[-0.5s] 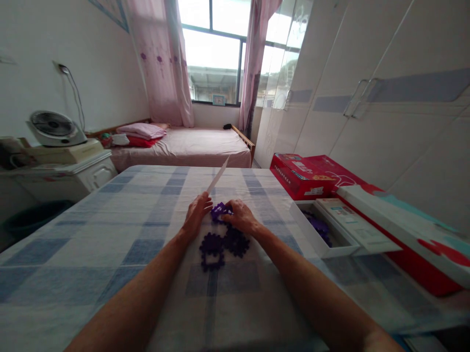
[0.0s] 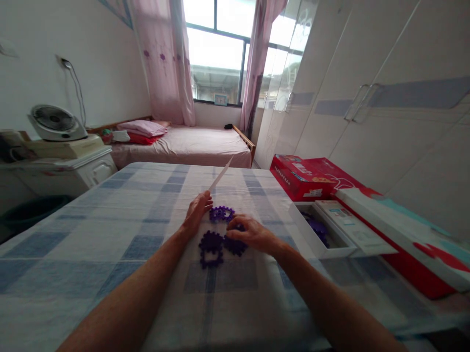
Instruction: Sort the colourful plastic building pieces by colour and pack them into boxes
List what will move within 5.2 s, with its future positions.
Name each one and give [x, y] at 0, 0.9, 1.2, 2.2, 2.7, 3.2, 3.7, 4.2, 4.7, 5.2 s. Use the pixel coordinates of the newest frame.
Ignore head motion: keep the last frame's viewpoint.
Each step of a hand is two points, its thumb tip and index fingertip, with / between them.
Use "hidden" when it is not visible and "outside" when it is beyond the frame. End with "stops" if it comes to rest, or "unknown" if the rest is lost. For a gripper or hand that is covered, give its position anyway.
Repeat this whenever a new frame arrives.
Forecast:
small bunch of purple building pieces: [236, 229] [237, 223] [305, 208] hidden hidden hidden hidden hidden hidden hidden
stack of purple building pieces: [235, 244] [235, 244] [235, 244] [235, 244] [235, 244] [238, 250] [244, 251] [214, 244] [216, 249] [320, 204]
purple square frame piece: [211, 257] [211, 257] [211, 257] [211, 257] [211, 257] [211, 257] [211, 257] [211, 257] [206, 280] [306, 212]
right hand: [229, 234]/[228, 228] [234, 232]/[234, 212] [296, 207]/[301, 194] [283, 215]/[276, 209] [240, 226]/[238, 210] [239, 252]/[234, 245] [242, 250]/[243, 241] [208, 262]/[210, 232] [209, 271]/[211, 246] [312, 209]/[319, 200]

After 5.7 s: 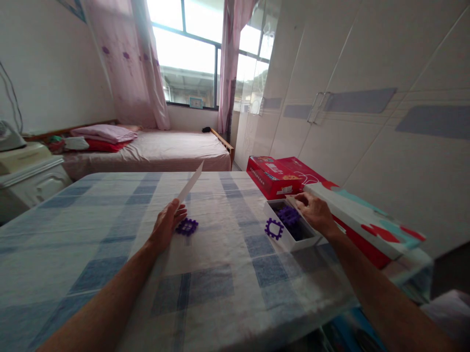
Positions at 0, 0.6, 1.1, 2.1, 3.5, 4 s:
purple square frame piece: [274, 229] [274, 229] [274, 229] [274, 229] [297, 227] [289, 202]
right hand: [294, 203]/[292, 200] [288, 217]/[284, 217] [286, 209]/[281, 204] [286, 212]/[282, 210] [294, 216]/[295, 212] [297, 199]/[297, 201]

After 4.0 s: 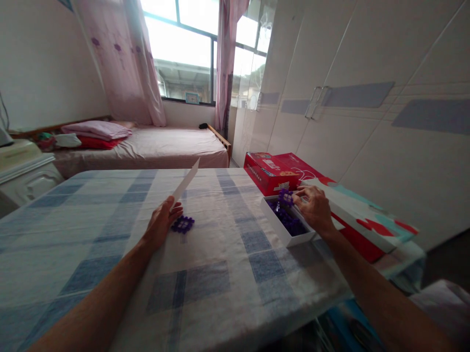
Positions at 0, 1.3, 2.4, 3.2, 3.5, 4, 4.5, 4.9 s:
white card with red label: [186, 182] [186, 179] [184, 179] [172, 178] [179, 177] [220, 184] [262, 188] [263, 193]
purple toothed building piece: [182, 224] [182, 224] [182, 224] [196, 216] [280, 203] hidden hidden hidden
left hand: [173, 197]/[179, 201] [172, 197]/[178, 202] [172, 197]/[178, 201] [163, 196]/[172, 199] [171, 198]/[176, 198] [207, 197]/[216, 201] [251, 202]/[257, 206] [252, 206]/[258, 210]
right hand: [293, 196]/[294, 197] [283, 204]/[280, 202] [279, 205]/[276, 201] [196, 224]/[199, 211] [277, 206]/[280, 194] [268, 229]/[269, 209] [290, 219]/[283, 207] [289, 218]/[281, 210]

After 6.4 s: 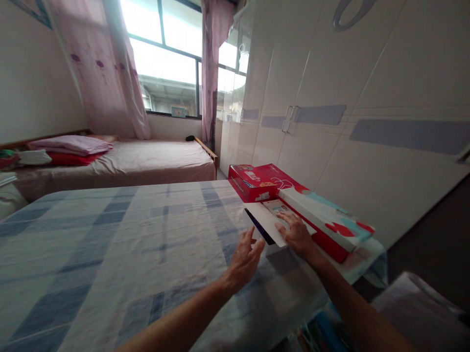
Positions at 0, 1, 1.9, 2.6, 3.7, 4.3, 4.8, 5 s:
white card with red label: [266, 222] [293, 203] [220, 209] stops
left hand: [263, 238]/[257, 227] [257, 222]/[259, 216] [215, 210]/[217, 206] stops
right hand: [277, 223]/[275, 216] [306, 229]/[300, 208] [269, 211]/[266, 211] [270, 218]/[267, 215] [263, 208]/[262, 210] [257, 211]/[256, 212] [264, 212]/[261, 210] [263, 214]/[260, 213]

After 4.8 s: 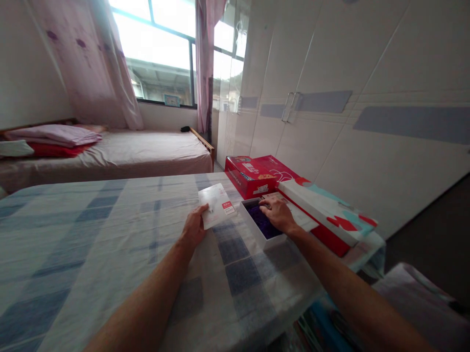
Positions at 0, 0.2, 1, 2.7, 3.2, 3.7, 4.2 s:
white card with red label: [216, 205] [217, 206] [218, 206] [262, 222] [265, 219] [266, 219] [265, 216]
left hand: [210, 207]/[213, 203] [210, 207]/[213, 204] [211, 207]/[214, 203] [261, 213]/[260, 219] unknown
right hand: [263, 206]/[260, 204] [262, 208]/[259, 207] [269, 218]/[264, 215] [283, 235]/[281, 220] [270, 247]/[269, 224] [275, 250]/[267, 227] [274, 245]/[267, 231]

